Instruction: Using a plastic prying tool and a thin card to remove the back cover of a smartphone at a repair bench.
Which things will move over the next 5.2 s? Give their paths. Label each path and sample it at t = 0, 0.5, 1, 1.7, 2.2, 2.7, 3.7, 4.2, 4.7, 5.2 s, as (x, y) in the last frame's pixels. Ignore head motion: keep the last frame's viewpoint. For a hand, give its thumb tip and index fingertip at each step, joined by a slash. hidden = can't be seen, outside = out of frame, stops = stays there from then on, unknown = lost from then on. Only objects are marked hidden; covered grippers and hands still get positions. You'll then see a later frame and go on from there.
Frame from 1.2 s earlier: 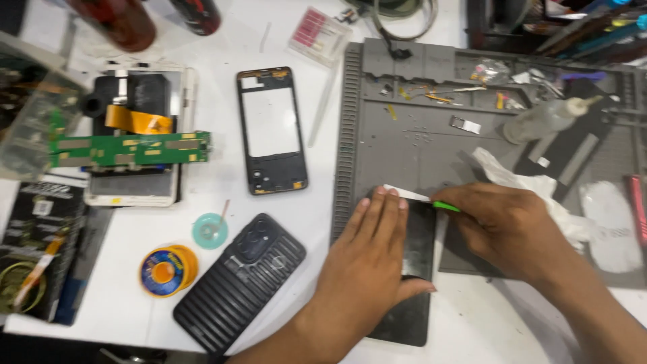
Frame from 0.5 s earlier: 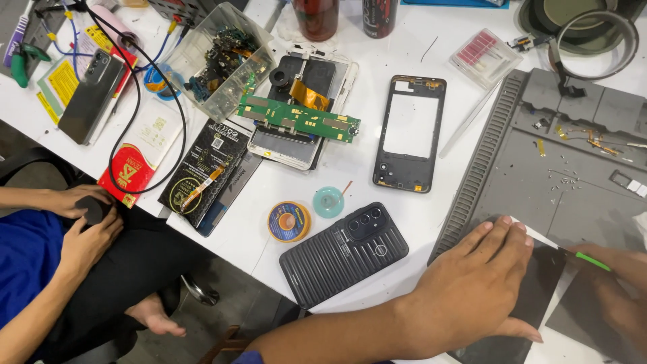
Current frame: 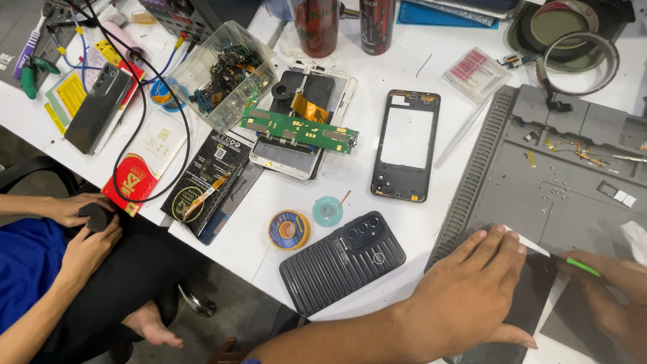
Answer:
black smartphone with exposed internals: (524, 305) (507, 309) (507, 303) (509, 302) (502, 299) (484, 309) (568, 357) outside outside outside
green-handled prying tool: (580, 266) (570, 263) (577, 266) (588, 268) (628, 293) (549, 321) outside outside outside outside
thin white card: (551, 302) (538, 314) (523, 316) (524, 314) (529, 307) (507, 294) outside outside stops
left hand: (536, 347)/(520, 245) (530, 344)/(520, 246) (513, 339)/(522, 250) (513, 337)/(532, 252) (511, 332)/(479, 253) (434, 314)/(443, 286) outside/(551, 327) outside/(517, 320) outside/(535, 351) outside/(531, 351)
right hand: (579, 269)/(560, 259) (564, 271)/(562, 256) (576, 269)/(574, 259) (586, 273)/(588, 262) (613, 296)/(598, 282) (545, 319)/(537, 314) outside outside outside outside

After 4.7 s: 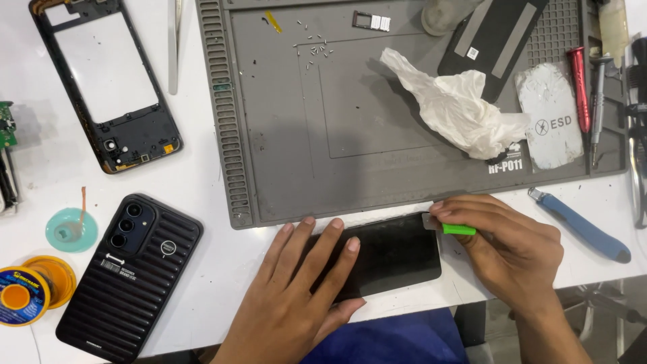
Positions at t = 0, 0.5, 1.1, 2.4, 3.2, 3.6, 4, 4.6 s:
black smartphone with exposed internals: (370, 258) (367, 260) (351, 271) (349, 268) (390, 265) (365, 239) (357, 240) (359, 250)
green-handled prying tool: (455, 229) (437, 226) (389, 237) (335, 233) (503, 205) stops
left hand: (368, 300)/(357, 244) (363, 298)/(354, 246) (354, 307)/(331, 263) (337, 307)/(323, 280) (346, 298)/(331, 257) (303, 226)/(305, 211) (330, 265)/(299, 193) (336, 293)/(307, 211)
right hand: (459, 227)/(443, 217) (448, 212)/(424, 218) (397, 224)/(376, 228) (330, 239)/(321, 229) (456, 280)/(449, 245) (426, 231)/(425, 178) (422, 252)/(430, 189) (416, 282)/(428, 222)

